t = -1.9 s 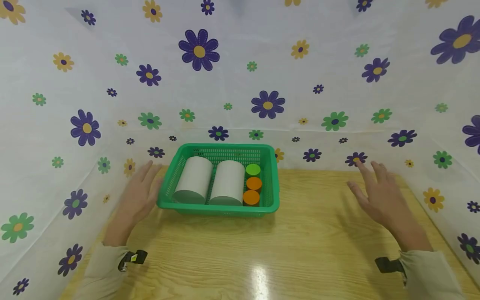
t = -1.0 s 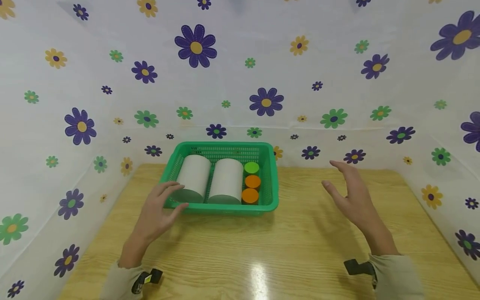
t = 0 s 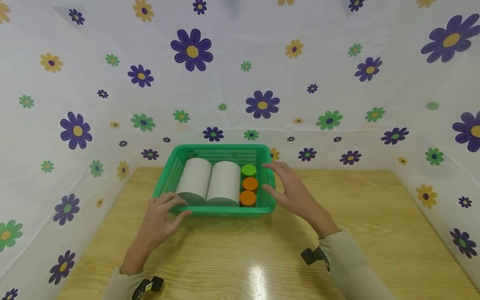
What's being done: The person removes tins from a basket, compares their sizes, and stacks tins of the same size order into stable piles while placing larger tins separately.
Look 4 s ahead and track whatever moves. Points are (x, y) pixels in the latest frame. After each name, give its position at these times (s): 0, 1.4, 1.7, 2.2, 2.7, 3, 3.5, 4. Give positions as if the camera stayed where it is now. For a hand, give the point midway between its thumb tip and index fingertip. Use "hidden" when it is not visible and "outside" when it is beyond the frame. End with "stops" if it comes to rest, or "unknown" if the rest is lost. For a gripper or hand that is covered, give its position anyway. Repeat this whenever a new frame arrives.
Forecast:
right hand: (264, 175) (239, 183) (240, 183) (241, 183) (245, 187) (243, 186) (243, 182) (250, 179)

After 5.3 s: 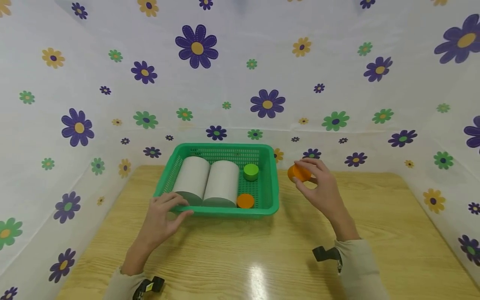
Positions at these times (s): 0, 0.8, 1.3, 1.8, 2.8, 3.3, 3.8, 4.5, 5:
small orange tin: (299, 173) (317, 173) (316, 179) (313, 183) (312, 185) stops
right hand: (295, 172) (313, 170) (312, 176) (309, 179) (308, 181) (312, 176) (305, 171) (281, 178) (264, 184)

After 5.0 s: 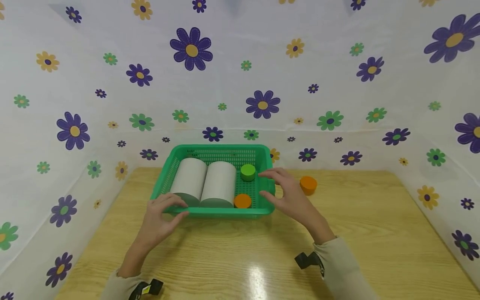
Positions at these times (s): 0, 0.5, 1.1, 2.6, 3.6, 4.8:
small orange tin: (242, 202) (242, 202) (241, 201) (243, 194) (255, 185) (299, 172)
right hand: (260, 184) (245, 194) (238, 198) (240, 195) (252, 186) (296, 171)

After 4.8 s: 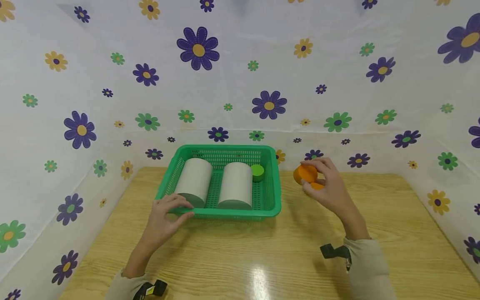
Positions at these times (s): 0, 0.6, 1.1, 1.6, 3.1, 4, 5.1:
small orange tin: (305, 174) (320, 169) (320, 171) (318, 177) stops
right hand: (302, 173) (316, 167) (318, 169) (317, 175) (316, 171) (273, 172) (250, 174)

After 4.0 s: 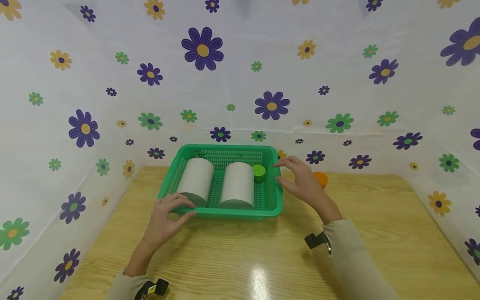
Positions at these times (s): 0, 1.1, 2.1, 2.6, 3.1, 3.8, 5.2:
small green tin: (259, 172) (255, 173) (254, 173) (253, 172) (261, 169) (280, 167) (325, 169)
right hand: (275, 172) (252, 175) (251, 174) (250, 173) (257, 169) (274, 167) (322, 168)

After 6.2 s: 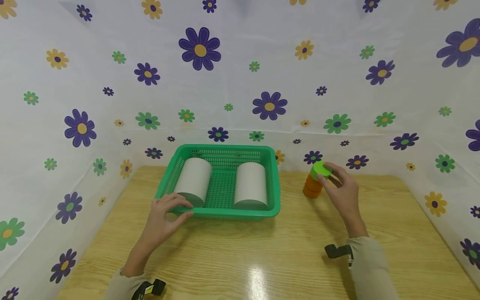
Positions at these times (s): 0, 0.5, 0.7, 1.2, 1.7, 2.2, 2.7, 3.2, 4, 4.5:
large white cylindrical tin: (251, 185) (251, 185) (251, 185) (251, 185) (251, 185) (251, 185) (251, 185) (251, 185) (246, 186) (240, 186)
right hand: (320, 170) (319, 172) (318, 173) (321, 170) (323, 165) (301, 172) (279, 175) (257, 176) (243, 171) (239, 170)

